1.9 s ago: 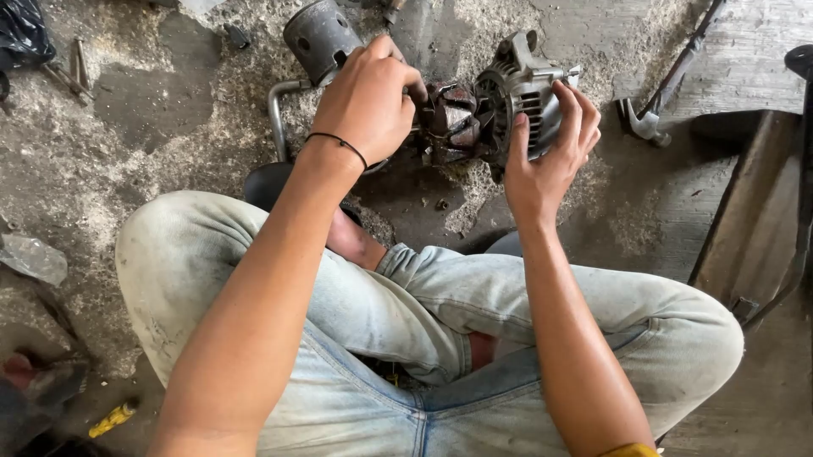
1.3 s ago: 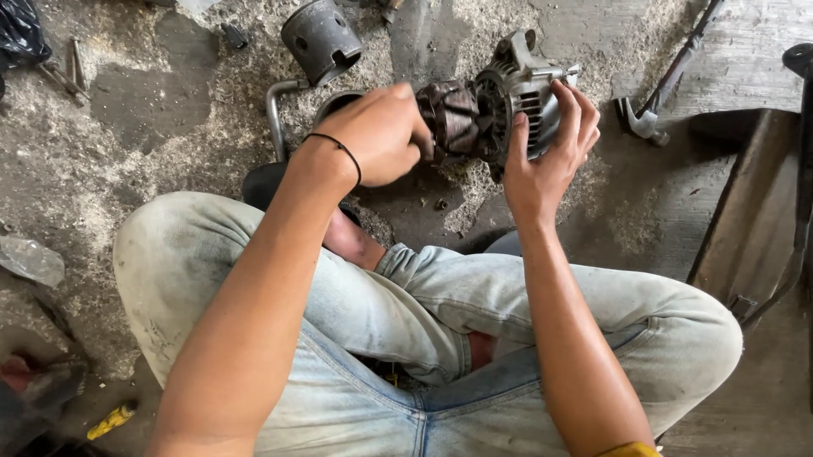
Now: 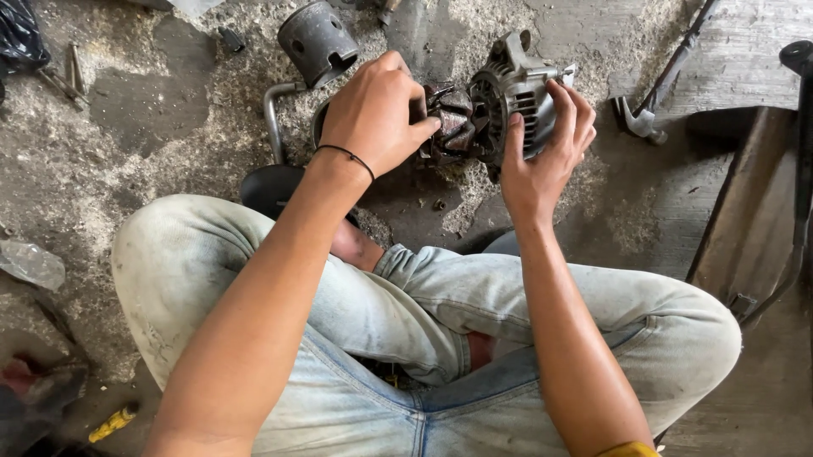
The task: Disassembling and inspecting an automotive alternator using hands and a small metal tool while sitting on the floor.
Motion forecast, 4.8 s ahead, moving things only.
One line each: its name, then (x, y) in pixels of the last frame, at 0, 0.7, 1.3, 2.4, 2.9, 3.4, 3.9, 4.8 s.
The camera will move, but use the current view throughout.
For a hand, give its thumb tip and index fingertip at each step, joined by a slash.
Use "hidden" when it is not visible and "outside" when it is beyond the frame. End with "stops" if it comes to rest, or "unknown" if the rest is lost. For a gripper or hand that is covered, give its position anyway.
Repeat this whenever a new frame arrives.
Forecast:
left hand: (427, 120)/(414, 111) (425, 120)/(414, 109) (403, 88)/(405, 89) (435, 82)/(410, 91) (430, 80)/(412, 86) (446, 70)/(423, 101) (432, 78)/(417, 56) (414, 83)/(393, 103)

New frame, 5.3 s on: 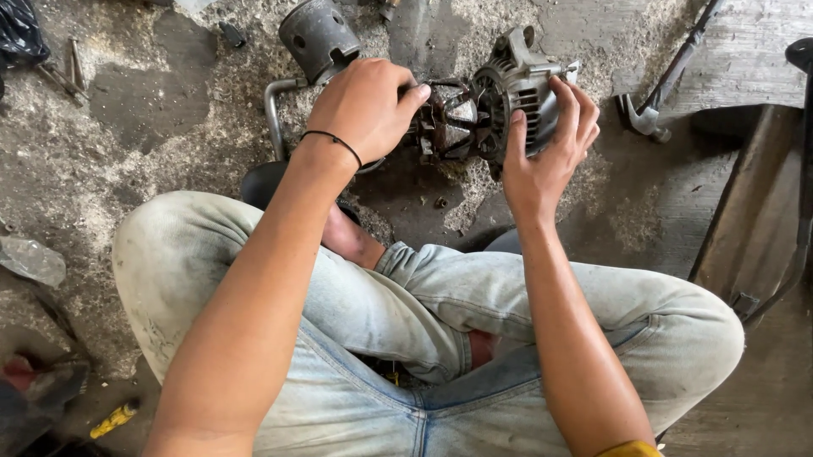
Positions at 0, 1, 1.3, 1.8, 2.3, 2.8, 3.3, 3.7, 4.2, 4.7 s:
left hand: (418, 92)/(403, 104) (415, 87)/(395, 112) (415, 86)/(395, 73) (436, 158)/(412, 155) (407, 146)/(386, 155) (401, 173)/(416, 143) (394, 105)/(402, 98) (393, 149)/(419, 124) (400, 125)/(393, 104) (397, 120)/(404, 76)

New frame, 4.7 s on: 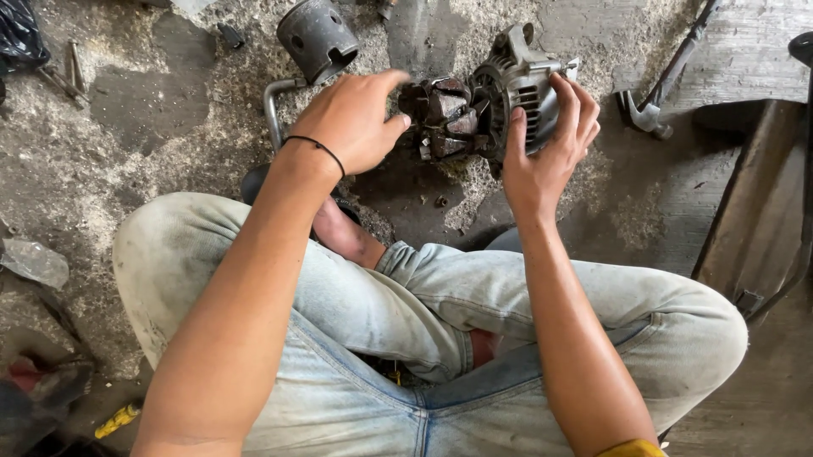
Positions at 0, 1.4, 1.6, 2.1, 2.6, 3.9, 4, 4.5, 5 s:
alternator with exposed rotor: (489, 108) (492, 109) (493, 109) (491, 108) (494, 110) (508, 118) (525, 124) (666, 371) (666, 371)
flat metal blade: hidden hidden hidden hidden hidden hidden hidden (641, 78) (728, 98)
left hand: (397, 119)/(404, 74) (391, 107)/(414, 103) (396, 120)/(417, 113) (404, 155)/(385, 168) (394, 127)/(419, 119) (402, 93)/(397, 97) (411, 97)/(401, 87) (134, 377)/(88, 319) outside
right hand: (518, 115)/(550, 76) (516, 116)/(552, 77) (516, 116)/(551, 77) (517, 116)/(551, 77) (518, 116)/(552, 77) (623, 105)/(652, 86) (614, 126)/(641, 109) (629, 114)/(638, 116) (701, 126)/(702, 129)

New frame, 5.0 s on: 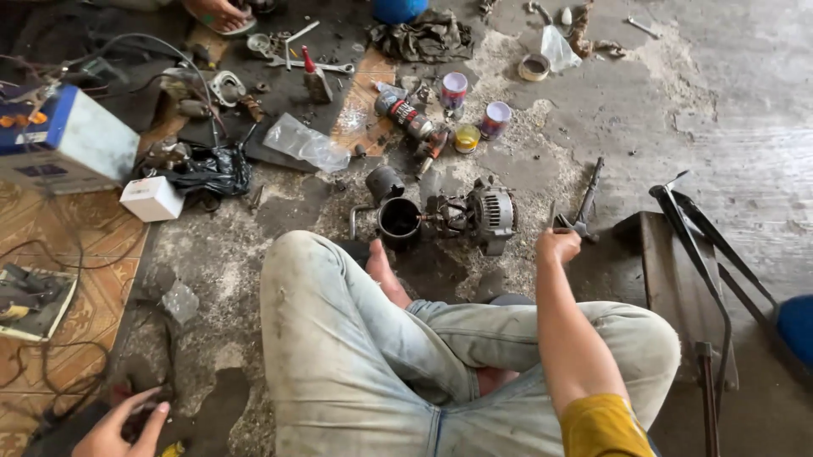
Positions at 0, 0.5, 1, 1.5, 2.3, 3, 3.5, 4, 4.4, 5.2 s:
flat metal blade: (551, 217) (515, 163) (529, 162) (523, 169) (547, 172) hidden hidden (437, 202) (433, 194) (433, 197)
left hand: (163, 412)/(158, 398) (204, 382)/(190, 360) (114, 390)/(94, 364) (135, 349)/(117, 325) (180, 343)/(162, 322) unknown
right hand: (550, 232)/(553, 233) (526, 189)/(535, 169) (542, 189)/(552, 170) (535, 198)/(550, 180) (573, 222)/(597, 193) (555, 183)/(572, 167) (452, 207)/(453, 194) (450, 210)/(450, 207) (437, 213)/(442, 208) (436, 216)/(438, 212)

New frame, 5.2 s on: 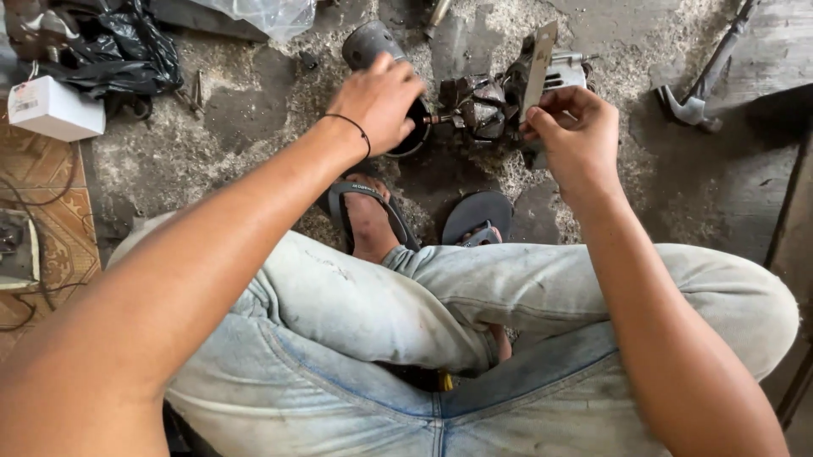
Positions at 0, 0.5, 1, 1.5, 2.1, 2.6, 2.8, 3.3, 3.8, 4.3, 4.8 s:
alternator with exposed rotor: (508, 102) (508, 102) (508, 102) (508, 102) (508, 102) (508, 102) (483, 91) (492, 95) stops
flat metal blade: (539, 71) (559, 49) hidden hidden (557, 37) (494, 106) (495, 112) (497, 118) (499, 118) (497, 120) (494, 124)
left hand: (398, 112)/(405, 86) (364, 82)/(351, 69) (369, 67)/(350, 50) (371, 75)/(360, 56) (395, 125)/(389, 104) (428, 133)/(412, 115) (436, 135)/(417, 120) (445, 132)/(431, 113) (446, 132)/(435, 119) (446, 133)/(439, 117) (446, 129)/(439, 111)
right hand: (534, 112)/(540, 104) (562, 68)/(572, 63) (571, 35)/(582, 16) (552, 21)/(557, 24) (556, 53)/(562, 48) (499, 134)/(499, 127) (497, 137)/(497, 140) (495, 146)/(495, 147) stops

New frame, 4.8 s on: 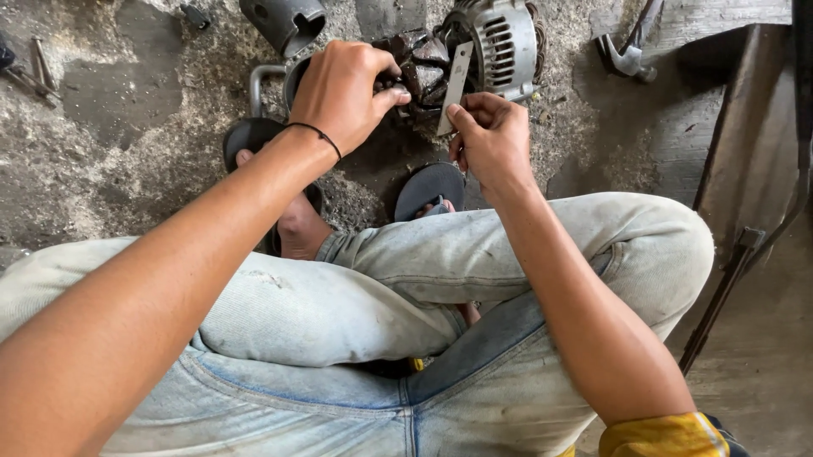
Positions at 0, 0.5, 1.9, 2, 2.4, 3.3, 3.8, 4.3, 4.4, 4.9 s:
flat metal blade: (455, 86) (514, 41) (470, 106) (470, 105) (467, 99) (463, 105) (476, 107) stops
left hand: (401, 95)/(391, 72) (405, 98)/(388, 74) (410, 120)/(387, 40) (411, 120)/(386, 42) (413, 119)/(389, 44) stops
right hand: (452, 110)/(452, 113) (505, 78)/(508, 72) (473, 112)/(466, 118) (472, 114)/(466, 119) (469, 110)/(462, 119) (465, 116)/(458, 120) (481, 116)/(475, 122) (479, 116)/(474, 126) stops

